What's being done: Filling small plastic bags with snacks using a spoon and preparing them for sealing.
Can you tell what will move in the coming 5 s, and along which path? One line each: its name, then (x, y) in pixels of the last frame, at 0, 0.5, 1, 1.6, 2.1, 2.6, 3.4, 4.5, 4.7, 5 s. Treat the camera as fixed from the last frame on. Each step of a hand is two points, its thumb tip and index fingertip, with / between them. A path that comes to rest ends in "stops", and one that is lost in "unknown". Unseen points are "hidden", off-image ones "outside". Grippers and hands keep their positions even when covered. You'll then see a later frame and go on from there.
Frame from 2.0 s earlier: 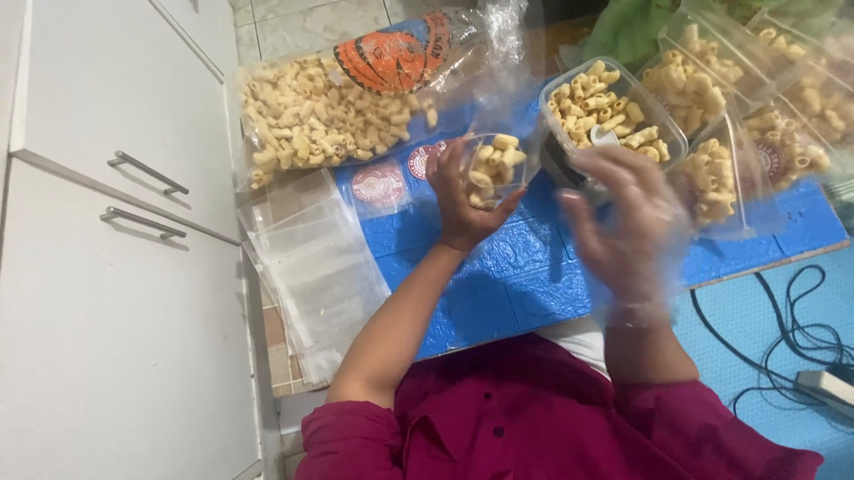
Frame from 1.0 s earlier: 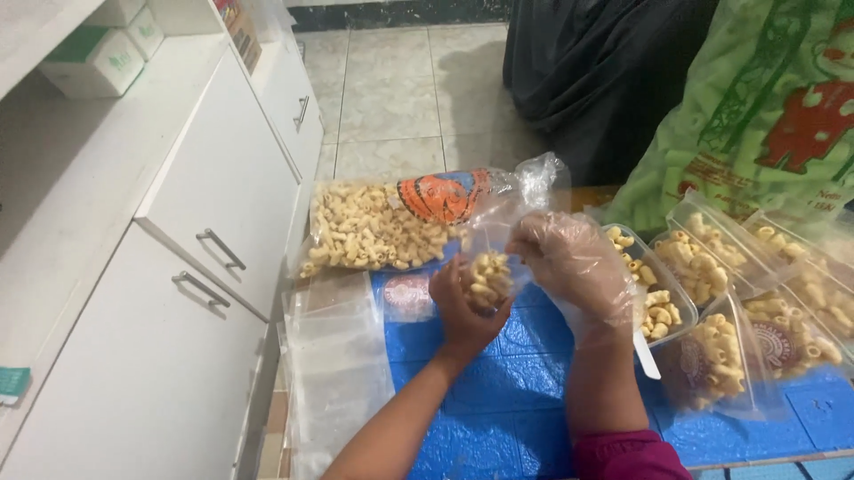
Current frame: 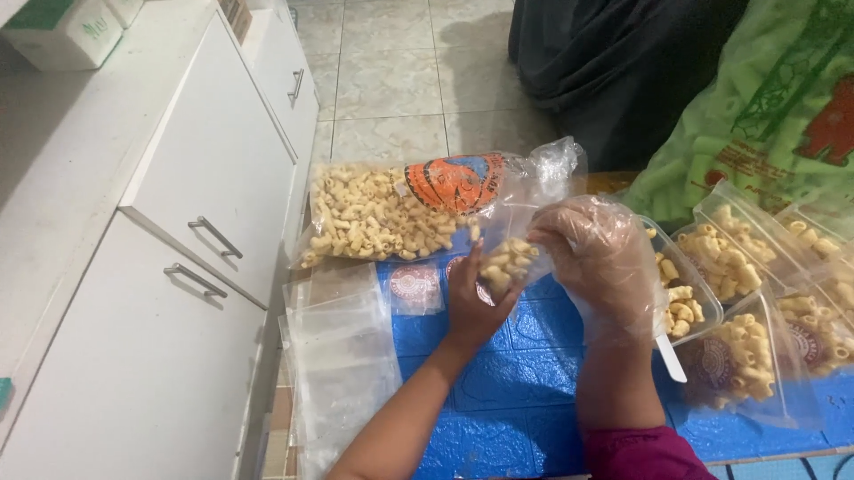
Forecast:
small clear zip bag of snacks: (511, 257) (504, 258) (522, 254) (505, 237) (518, 234) (528, 231) (516, 248) (512, 267) (526, 267) (521, 248)
left hand: (521, 288)/(480, 241) (507, 289)/(466, 241) (471, 262)/(473, 250) (479, 265)/(496, 250) (492, 281)/(497, 258) (499, 288)/(505, 265) (513, 295)/(511, 256) (526, 299)/(451, 240) (526, 297)/(481, 244) (518, 287)/(503, 262)
right hand: (523, 228)/(531, 233) (531, 236)/(547, 240) (556, 221)/(554, 212) (547, 204)/(546, 198) (582, 190)/(570, 204) (597, 188)/(584, 214) (555, 225)/(546, 209) (577, 257)/(558, 217) (537, 239)/(537, 220) (527, 213)/(538, 200)

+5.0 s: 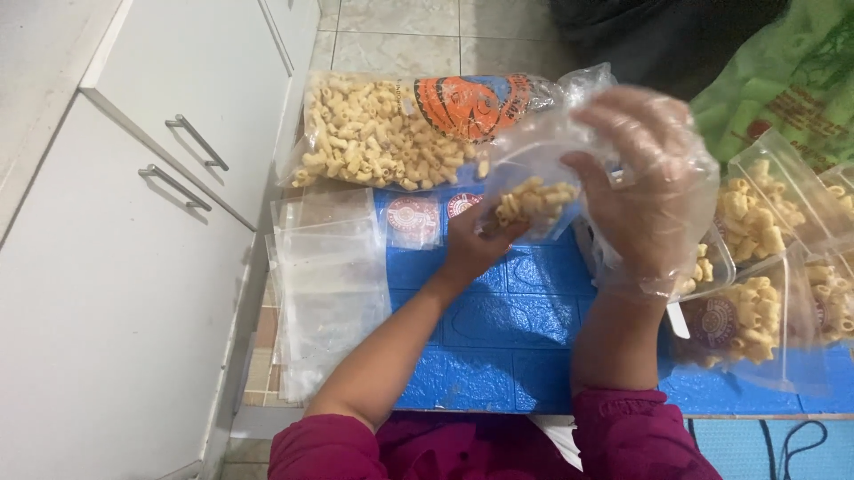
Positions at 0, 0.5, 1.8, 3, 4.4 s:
small clear zip bag of snacks: (536, 187) (535, 150) (486, 234) (477, 206) (511, 171)
left hand: (527, 229)/(514, 201) (529, 211)/(516, 180) (478, 221)/(475, 222) (446, 198)/(453, 193) (444, 201)/(450, 196)
right hand: (560, 137)/(579, 119) (545, 167)/(556, 147) (488, 223)/(495, 218) (497, 213)/(494, 203) (529, 198)/(525, 190)

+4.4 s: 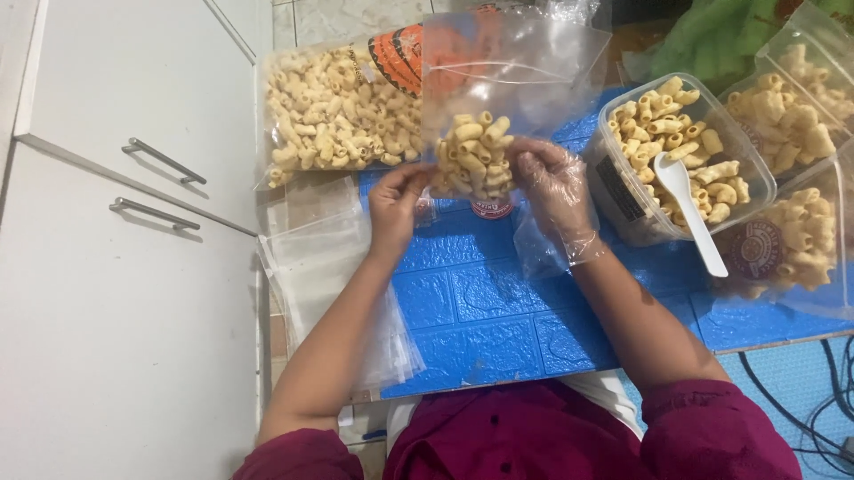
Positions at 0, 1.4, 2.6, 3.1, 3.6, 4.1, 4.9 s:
small clear zip bag of snacks: (491, 123) (472, 176) (470, 197) (477, 187) (512, 202) (521, 211) (515, 204)
white plastic spoon: (689, 211) (689, 211) (689, 211) (679, 195) (669, 178) (678, 190) (702, 220)
left hand: (424, 172)/(430, 165) (483, 214)/(418, 152) (489, 224)/(447, 169) (489, 233)/(427, 155) (497, 238)/(458, 175) (499, 245)/(467, 180) (516, 251)/(477, 179)
right hand: (516, 150)/(511, 141) (540, 218)/(518, 149) (479, 218)/(488, 161) (615, 196)/(614, 160) (783, 235)/(741, 203) (633, 201)/(632, 189) (567, 234)/(565, 208)

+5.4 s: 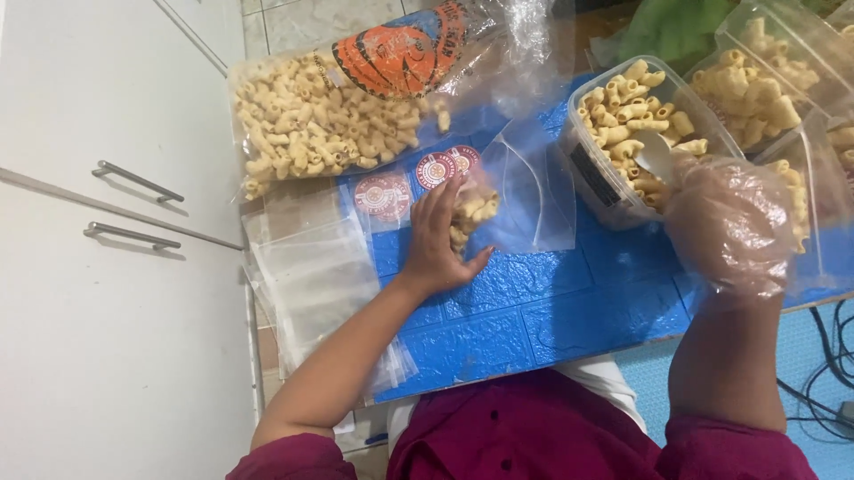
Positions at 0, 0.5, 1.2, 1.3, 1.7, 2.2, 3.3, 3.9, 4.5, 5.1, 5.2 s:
white plastic spoon: (663, 163) (666, 153) (669, 139) (643, 149) (578, 178) (695, 142) (674, 155) (608, 169) (695, 144) (686, 147) (683, 148)
right hand: (751, 200)/(715, 195) (656, 180)/(663, 176) (690, 171)/(696, 130) (676, 179)/(673, 137) (602, 192)/(632, 208) (713, 138)/(731, 165) (678, 176)/(698, 157) (628, 199)/(647, 152) (707, 167)/(713, 136) (647, 181)/(670, 172) (637, 173)/(657, 162)

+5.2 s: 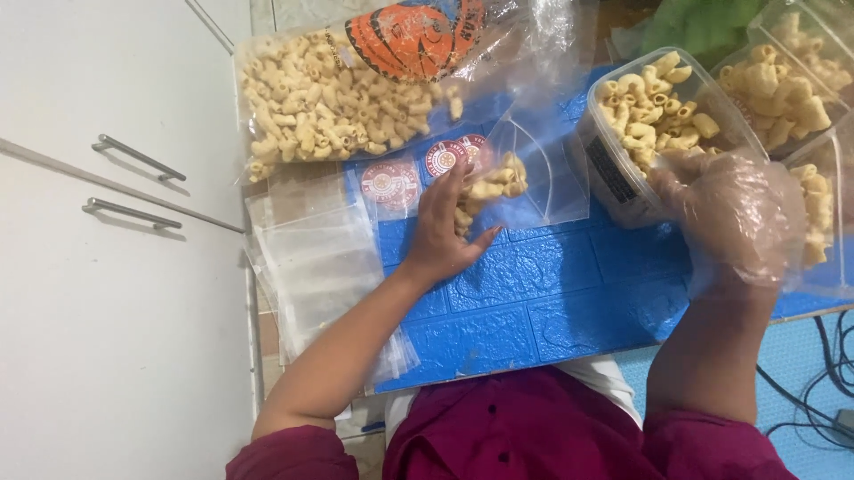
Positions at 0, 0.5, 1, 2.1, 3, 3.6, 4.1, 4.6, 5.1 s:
white plastic spoon: (706, 146) (698, 149) (654, 164) (683, 168) (677, 152) (641, 155) (658, 147) (689, 158) (728, 224)
right hand: (656, 171)/(677, 161) (710, 166)/(713, 144) (676, 184)/(686, 151) (747, 222)/(736, 166) (688, 173)/(710, 183) (663, 191)/(682, 149) (693, 172)/(683, 144) (678, 165)/(677, 148) (574, 212)/(583, 204)

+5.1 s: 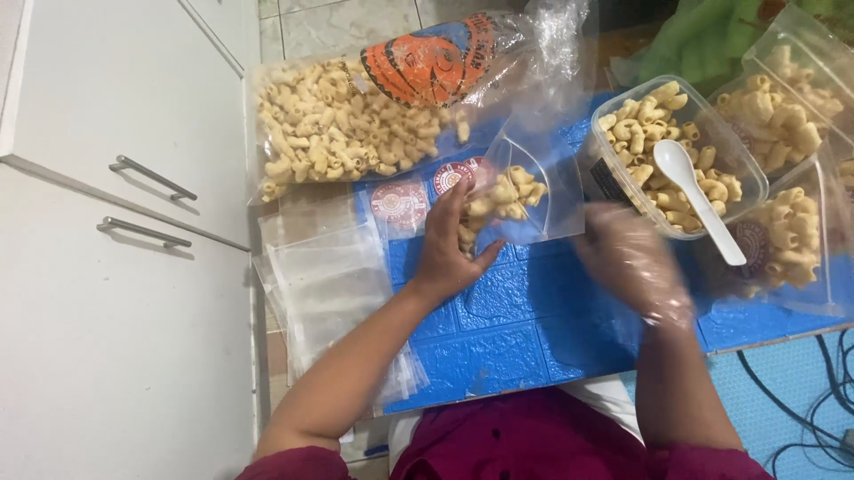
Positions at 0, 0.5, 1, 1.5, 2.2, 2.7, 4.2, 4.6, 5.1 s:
small clear zip bag of snacks: (515, 192) (506, 186) (499, 174) (493, 146) (497, 181) (483, 177) (485, 171) (529, 189) (502, 193)
left hand: (503, 244)/(465, 180) (499, 238)/(459, 180) (509, 263)/(459, 177) (452, 209)/(461, 175) (463, 217)/(453, 174) (471, 216)/(440, 167) (459, 213)/(455, 153) (485, 230)/(477, 194) (496, 245)/(465, 184)
right hand: (577, 233)/(585, 226) (532, 193)/(536, 173) (519, 144)/(518, 152) (537, 116)/(544, 124) (543, 169)/(527, 187) (527, 169)/(515, 183) (555, 144)/(544, 146) (561, 140)/(557, 136) (523, 168)/(519, 170)

